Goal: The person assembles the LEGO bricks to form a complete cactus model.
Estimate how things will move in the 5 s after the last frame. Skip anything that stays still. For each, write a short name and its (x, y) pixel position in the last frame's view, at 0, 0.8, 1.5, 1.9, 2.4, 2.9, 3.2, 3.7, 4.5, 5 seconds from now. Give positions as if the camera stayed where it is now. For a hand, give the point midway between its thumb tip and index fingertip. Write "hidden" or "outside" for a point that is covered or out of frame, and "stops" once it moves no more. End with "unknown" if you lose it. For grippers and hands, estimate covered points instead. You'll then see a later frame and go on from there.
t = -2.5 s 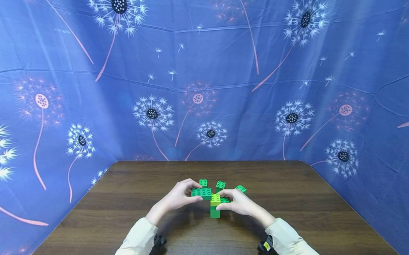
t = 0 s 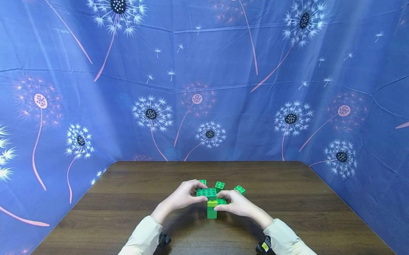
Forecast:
right hand: (218, 207) (219, 207) (219, 208) (218, 208) (217, 207) (217, 207) (217, 207) (216, 207) (221, 204) (227, 203)

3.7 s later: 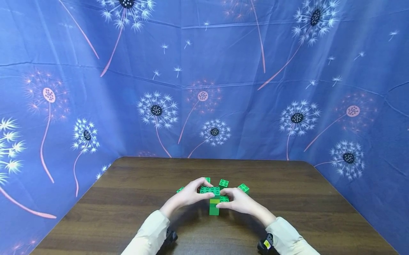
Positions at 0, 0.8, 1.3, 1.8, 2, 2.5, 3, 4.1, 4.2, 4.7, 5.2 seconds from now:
right hand: (221, 205) (225, 203) (232, 201) (236, 201) (237, 201) (240, 203) (241, 207) (241, 210) (242, 210) (242, 204) (242, 197)

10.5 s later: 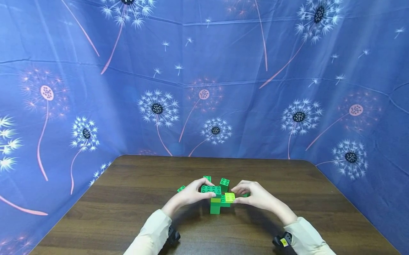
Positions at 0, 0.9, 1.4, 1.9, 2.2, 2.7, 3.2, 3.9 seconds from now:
right hand: (237, 198) (240, 188) (243, 186) (245, 186) (246, 186) (247, 187) (247, 190) (245, 193)

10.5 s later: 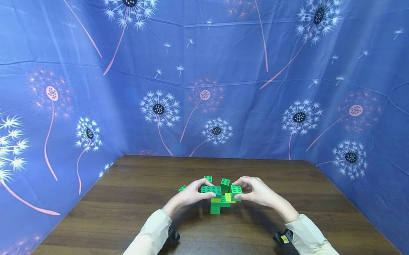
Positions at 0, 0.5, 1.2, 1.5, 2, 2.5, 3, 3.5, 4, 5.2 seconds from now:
right hand: (238, 195) (238, 194) (239, 193) (242, 195) (244, 192) (242, 186) (235, 184) (229, 183) (228, 183) (231, 186)

